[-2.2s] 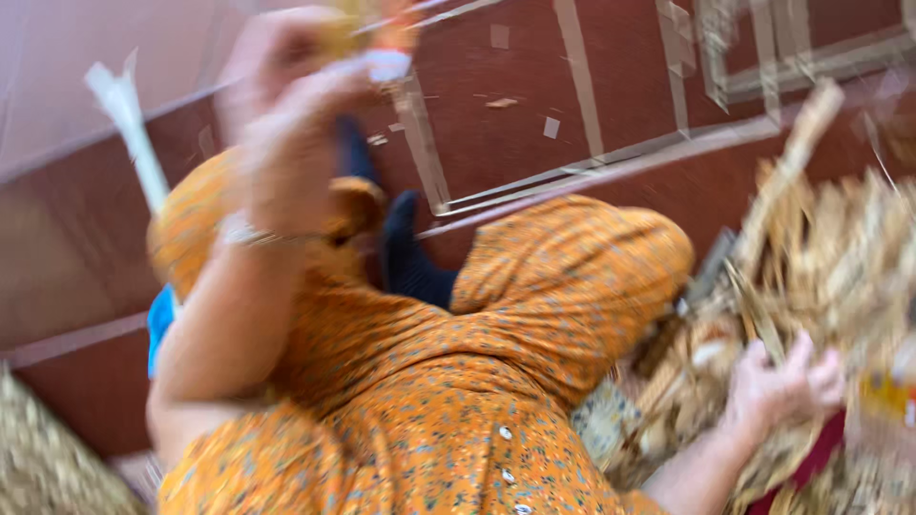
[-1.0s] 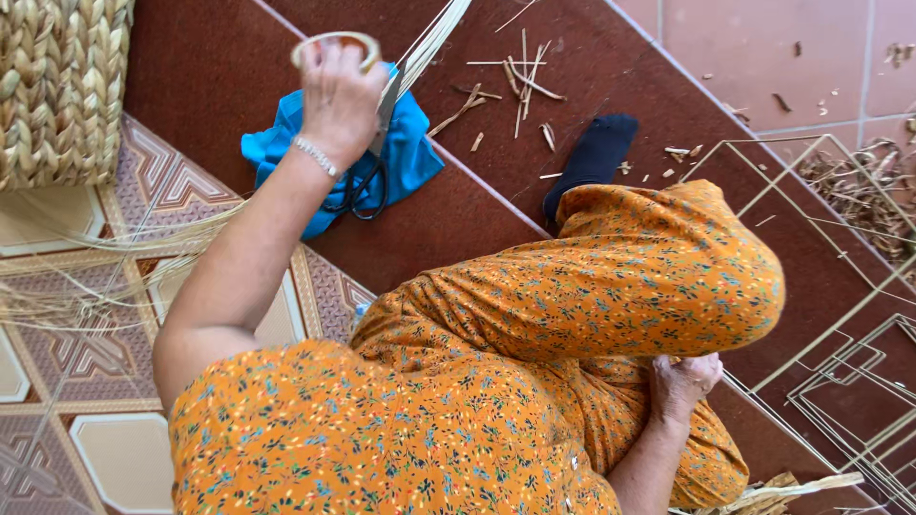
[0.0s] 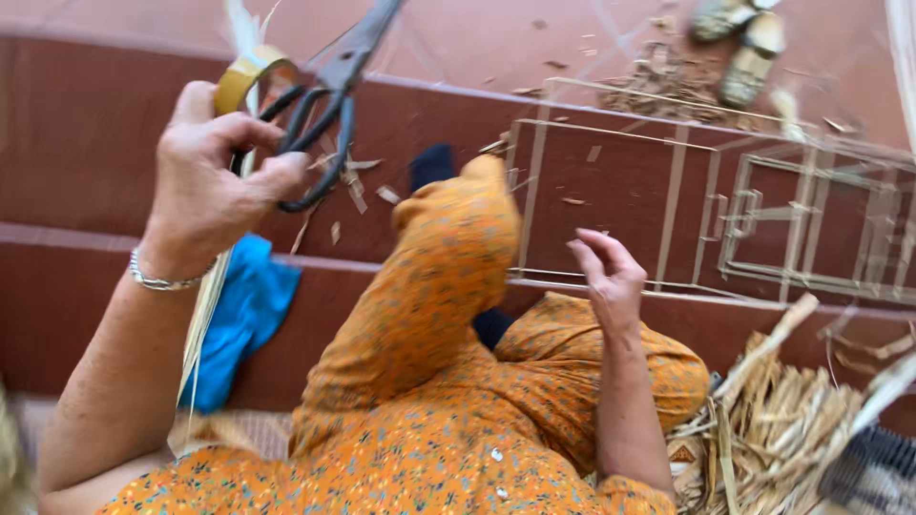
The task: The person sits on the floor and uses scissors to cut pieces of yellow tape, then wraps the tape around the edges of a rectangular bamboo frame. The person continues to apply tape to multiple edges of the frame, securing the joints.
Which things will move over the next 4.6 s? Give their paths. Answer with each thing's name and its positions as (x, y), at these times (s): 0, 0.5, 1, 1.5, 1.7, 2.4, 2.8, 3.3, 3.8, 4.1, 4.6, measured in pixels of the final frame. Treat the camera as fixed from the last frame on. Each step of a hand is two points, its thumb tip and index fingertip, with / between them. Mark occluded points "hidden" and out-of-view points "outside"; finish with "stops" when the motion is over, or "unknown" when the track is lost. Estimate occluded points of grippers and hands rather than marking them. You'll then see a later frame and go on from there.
roll of yellow tape: (255, 82) (765, 205) (745, 218) (687, 153) (643, 156) (633, 141) (637, 139) (639, 138) (642, 135) (648, 119) (652, 119)
black-handled metal scissors: (329, 89) (880, 305) (881, 323) (710, 299) (660, 308) (638, 311) stops
left hand: (296, 161)/(277, 148) (695, 296)/(718, 263) (704, 278)/(707, 254) (667, 180)/(698, 118) (631, 163)/(644, 125) (620, 168)/(630, 126) (625, 169)/(632, 129) (627, 172)/(636, 128) (628, 172)/(638, 129) stops
right hand: (578, 246)/(580, 231) (773, 274)/(825, 215) (758, 319)/(858, 261) (768, 396)/(637, 279) (754, 382)/(597, 302) (738, 379)/(578, 309) stops

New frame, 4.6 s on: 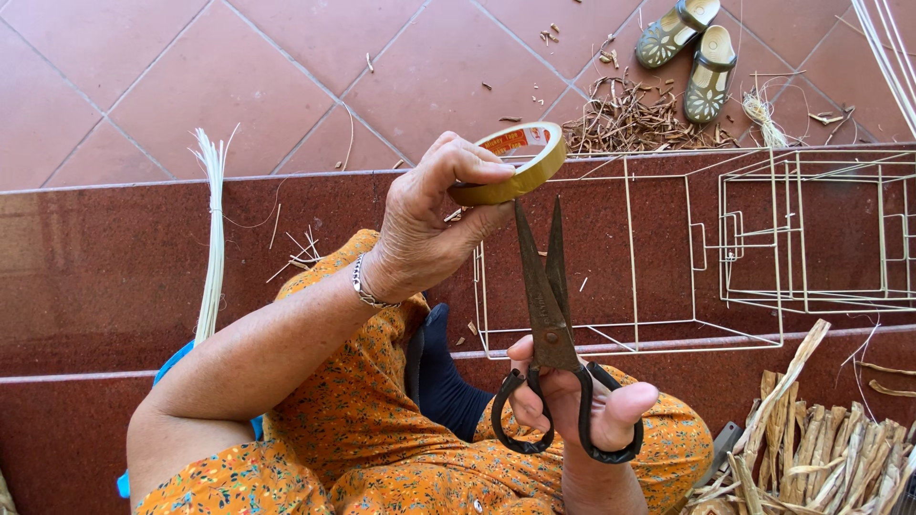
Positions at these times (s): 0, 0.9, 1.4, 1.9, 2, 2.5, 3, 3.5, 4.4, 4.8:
roll of yellow tape: (510, 163) (512, 169) (506, 157) (530, 206) (535, 215) (589, 257) (616, 288) (614, 315) (601, 324) (604, 301)
black-handled metal scissors: (554, 343) (557, 344) (554, 345) (629, 310) (648, 304) (759, 450) (693, 440) (700, 430) (729, 389) (729, 389)
left hand: (509, 211)/(502, 176) (515, 211)/(505, 177) (512, 207)/(501, 184) (523, 221)/(520, 187) (525, 226)/(525, 195) (551, 272)/(576, 221) (575, 296)/(616, 241) (582, 313)/(599, 270) (575, 321)/(575, 286) (568, 301)/(575, 277)
right hand: (663, 399)/(515, 347) (666, 399)/(516, 350) (662, 385)/(513, 351) (622, 346)/(604, 289) (620, 313)/(645, 283) (723, 449)/(770, 459) (671, 473)/(679, 459) (716, 391)/(728, 363) (632, 348)/(618, 322) (622, 349)/(624, 320)

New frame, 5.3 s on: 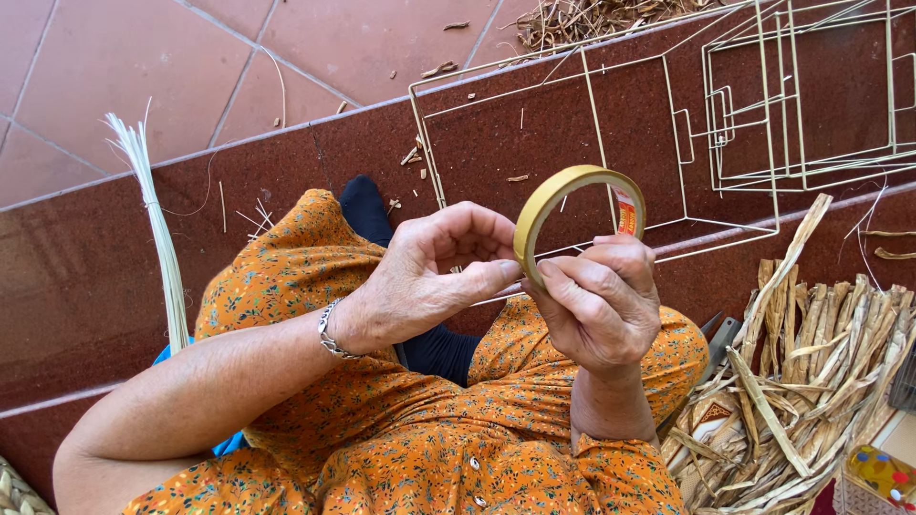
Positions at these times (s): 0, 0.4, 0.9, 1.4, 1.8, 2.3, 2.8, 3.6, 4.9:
roll of yellow tape: (580, 229) (576, 239) (576, 242) (579, 244) (583, 241) (576, 243) (573, 243) (562, 244) (569, 236)
left hand: (510, 271)/(518, 239) (506, 272)/(511, 248) (504, 268)/(511, 247) (501, 263)/(511, 245) (499, 264)/(505, 254) (496, 254)/(497, 258) (494, 256)/(495, 258) (490, 258)/(473, 252) (490, 251)/(490, 251)
right hand: (518, 278)/(543, 276) (515, 281)/(534, 276) (517, 281)/(530, 276) (517, 281)/(530, 276) (524, 273)/(533, 270) (524, 277)/(526, 267) stops

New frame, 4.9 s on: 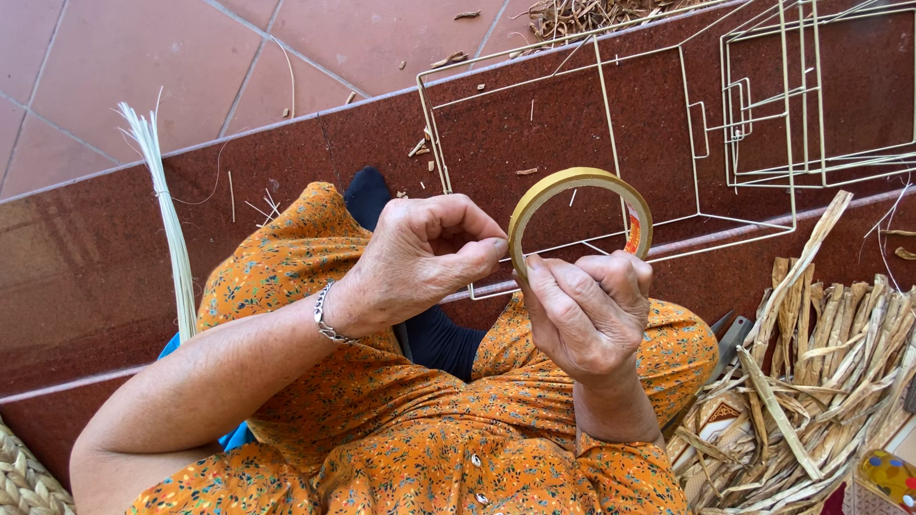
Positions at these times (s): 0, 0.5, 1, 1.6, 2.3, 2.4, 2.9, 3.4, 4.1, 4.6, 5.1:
roll of yellow tape: (580, 235) (564, 237) (564, 229) (572, 226) (557, 232) (556, 232) (538, 221) (529, 228) (477, 199) (478, 204) (484, 210)
left hand: (498, 247)/(498, 247) (493, 251)/(482, 249) (492, 245)/(492, 244) (493, 238)/(496, 234) (490, 243)/(471, 239) (491, 243)/(471, 235) (473, 218)/(486, 197) (509, 279)/(508, 250) (505, 271)/(498, 259) (500, 275)/(500, 261) (499, 282)/(504, 265)
right hand: (523, 268)/(530, 264) (515, 269)/(518, 265) (509, 264)/(521, 261) (512, 258)/(525, 254) (506, 263)/(512, 253) (505, 263)/(511, 253) (518, 280)/(537, 260) (571, 263)/(586, 219) (535, 254)/(542, 253) (531, 261)/(534, 261) (532, 260)/(536, 260)

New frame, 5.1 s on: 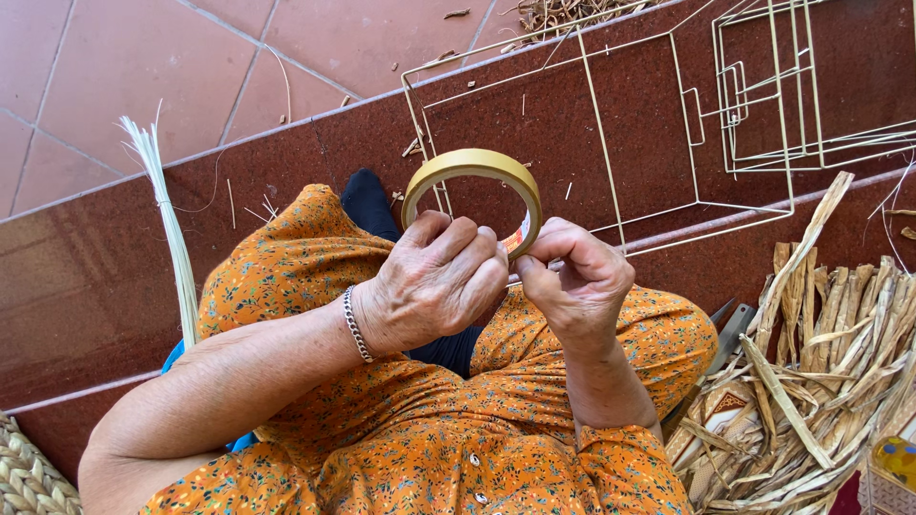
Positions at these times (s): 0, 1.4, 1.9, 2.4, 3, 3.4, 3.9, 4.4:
left hand: (489, 279)/(492, 261) (502, 261)/(504, 238) (506, 263)/(504, 246) (506, 258)/(517, 232) (501, 251)/(512, 220) (504, 248)/(495, 226) (500, 241)/(500, 217) (502, 244)/(505, 218)
right hand: (523, 255)/(526, 255) (524, 254)/(534, 254) (531, 252)/(535, 253) (535, 242)/(543, 243) (533, 240)/(532, 243) (527, 241)/(533, 242) stops

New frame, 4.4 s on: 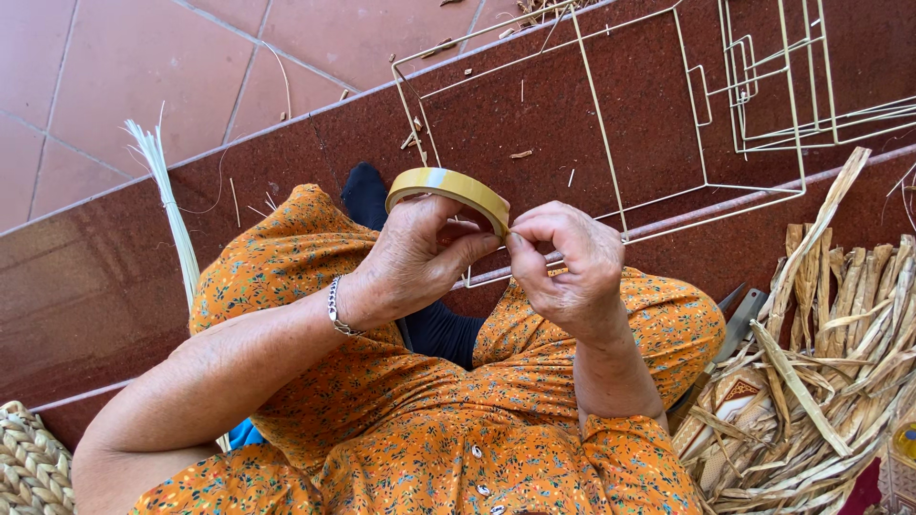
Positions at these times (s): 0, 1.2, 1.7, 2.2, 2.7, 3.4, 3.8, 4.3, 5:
roll of yellow tape: (448, 203) (490, 225) (472, 274) (586, 233) (614, 272) (672, 201) (678, 209) (671, 210) (587, 231)
left hand: (493, 242)/(494, 216) (468, 211)/(477, 215) (489, 224)/(491, 237) (554, 263)/(566, 232) (606, 289)/(617, 269) (706, 201)/(697, 200) (701, 211)/(699, 204) (687, 215)/(687, 204) (601, 229)/(601, 226)
right hand: (514, 230)/(522, 235) (571, 206)/(558, 213) (522, 264)/(526, 246) (645, 221)/(643, 216) (720, 226)/(720, 226) (792, 151)/(784, 157) (808, 146)/(795, 159) (808, 140)/(795, 154) (774, 160)/(763, 156)

